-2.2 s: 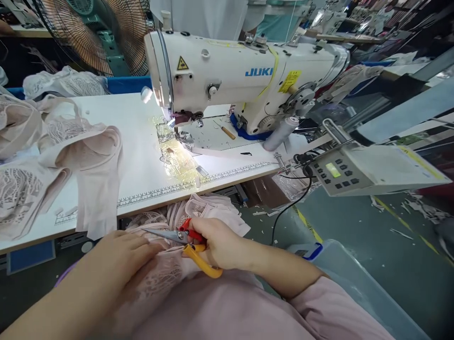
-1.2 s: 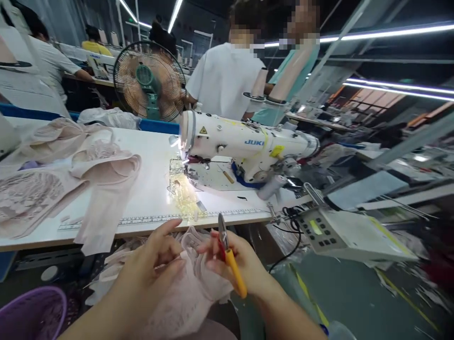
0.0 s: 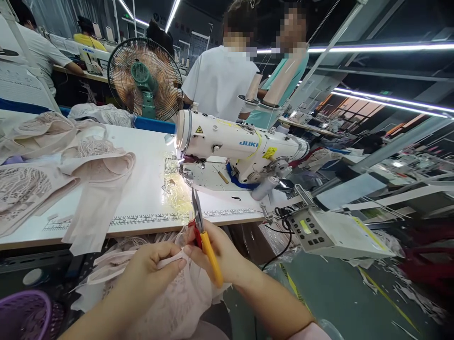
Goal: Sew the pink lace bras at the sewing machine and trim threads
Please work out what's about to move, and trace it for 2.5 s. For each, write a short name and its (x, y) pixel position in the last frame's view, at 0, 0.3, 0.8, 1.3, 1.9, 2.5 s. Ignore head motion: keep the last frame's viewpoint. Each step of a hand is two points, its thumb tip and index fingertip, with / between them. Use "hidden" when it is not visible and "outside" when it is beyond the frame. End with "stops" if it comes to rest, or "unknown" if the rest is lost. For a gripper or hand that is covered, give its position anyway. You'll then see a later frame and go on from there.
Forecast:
red and yellow handled scissors: (202, 234) (202, 262) (198, 268) stops
pink lace bra: (177, 297) (167, 291) (163, 292) (161, 291) (159, 290) (161, 287)
left hand: (186, 259)/(178, 274) (177, 252)/(165, 264) (177, 249)/(163, 259) (177, 252)/(166, 260) (175, 251)/(164, 260) (176, 248)/(163, 259)
right hand: (180, 258)/(193, 244) (197, 289)/(208, 275) (191, 298)/(209, 278) (188, 305)/(207, 277) (187, 300)/(207, 280) (186, 288)/(204, 280)

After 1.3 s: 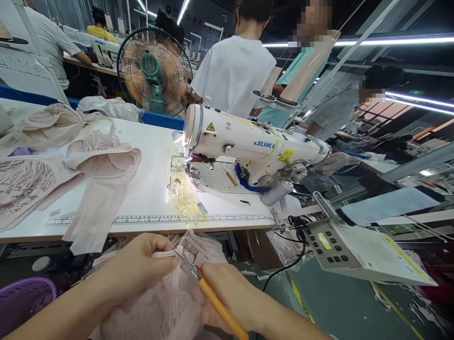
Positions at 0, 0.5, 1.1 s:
right hand: (191, 326)/(212, 290) (190, 322)/(212, 295) (189, 301)/(208, 293)

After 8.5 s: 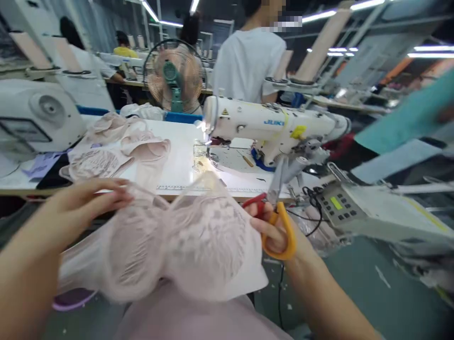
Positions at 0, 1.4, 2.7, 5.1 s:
red and yellow handled scissors: (275, 210) (249, 232) (215, 203) (246, 161)
pink lace bra: (169, 246) (207, 243) (192, 237) (192, 237)
pink lace bra: (124, 158) (124, 158) (126, 165) (77, 189)
right hand: (250, 222)/(250, 219) (239, 241)/(248, 238) (208, 212)/(212, 213) (246, 165)/(249, 169)

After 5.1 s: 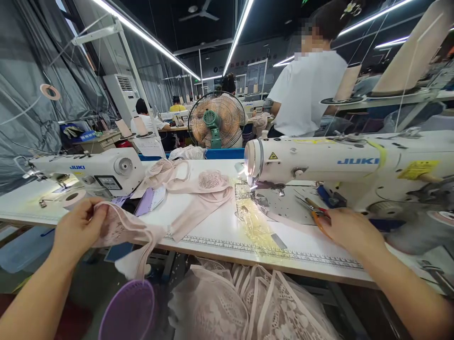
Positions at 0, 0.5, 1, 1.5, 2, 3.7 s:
red and yellow handled scissors: (317, 212) (330, 217) stops
pink lace bra: (131, 231) (162, 268) (201, 275) (207, 272) (200, 267) (223, 302)
left hand: (104, 208)/(103, 207) (153, 211)/(154, 207) (176, 218)/(160, 201) (171, 217)/(161, 208) (169, 219)/(155, 207) (202, 277)/(213, 270)
right hand: (317, 215)/(323, 221) (167, 311)/(179, 258) (218, 265)/(214, 250) (216, 263)/(215, 251) (219, 261)/(216, 254) (221, 267)/(215, 266)

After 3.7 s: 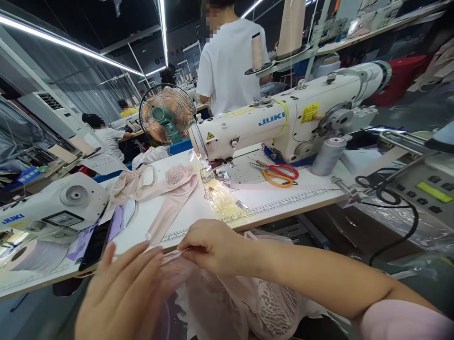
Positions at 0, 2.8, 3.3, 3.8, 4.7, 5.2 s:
pink lace bra: (192, 283) (167, 246) (158, 257) (229, 245) (232, 244) (233, 252)
small flat gray metal piece: (241, 205) (241, 205) (241, 205) (241, 205) (234, 193) (214, 211)
right hand: (183, 255)/(178, 257) (168, 181)/(169, 186) (192, 288)/(168, 257) unknown

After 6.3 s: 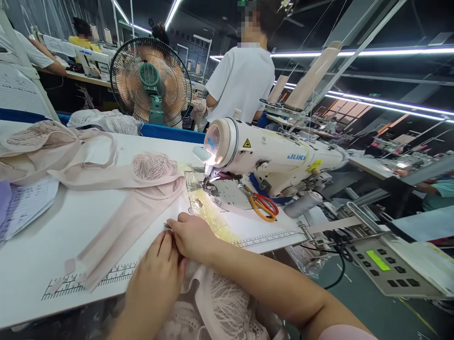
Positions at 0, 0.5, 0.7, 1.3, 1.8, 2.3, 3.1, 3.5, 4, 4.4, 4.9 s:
small flat gray metal piece: (167, 225) (175, 229) (180, 228) (176, 229) (182, 230) (189, 232) (175, 233) (188, 232) (203, 231) (204, 233) (179, 228)
left hand: (178, 256)/(175, 238) (181, 256)/(177, 235) (182, 255)/(176, 236) (182, 256)/(178, 236) (182, 256)/(179, 233) (180, 259)/(175, 237) (183, 263)/(183, 240) (187, 263)/(184, 241) (179, 260)/(179, 238) (189, 256)/(184, 236) (194, 265)/(189, 244)
right hand: (173, 235)/(169, 228) (185, 242)/(181, 239) (190, 239)/(186, 239) (184, 242)/(181, 238) (200, 246)/(195, 245) (195, 234)/(192, 237) (186, 241)/(182, 241) (200, 242)/(193, 241) (210, 235)/(207, 237) (207, 236)/(213, 242) (188, 235)/(187, 237)

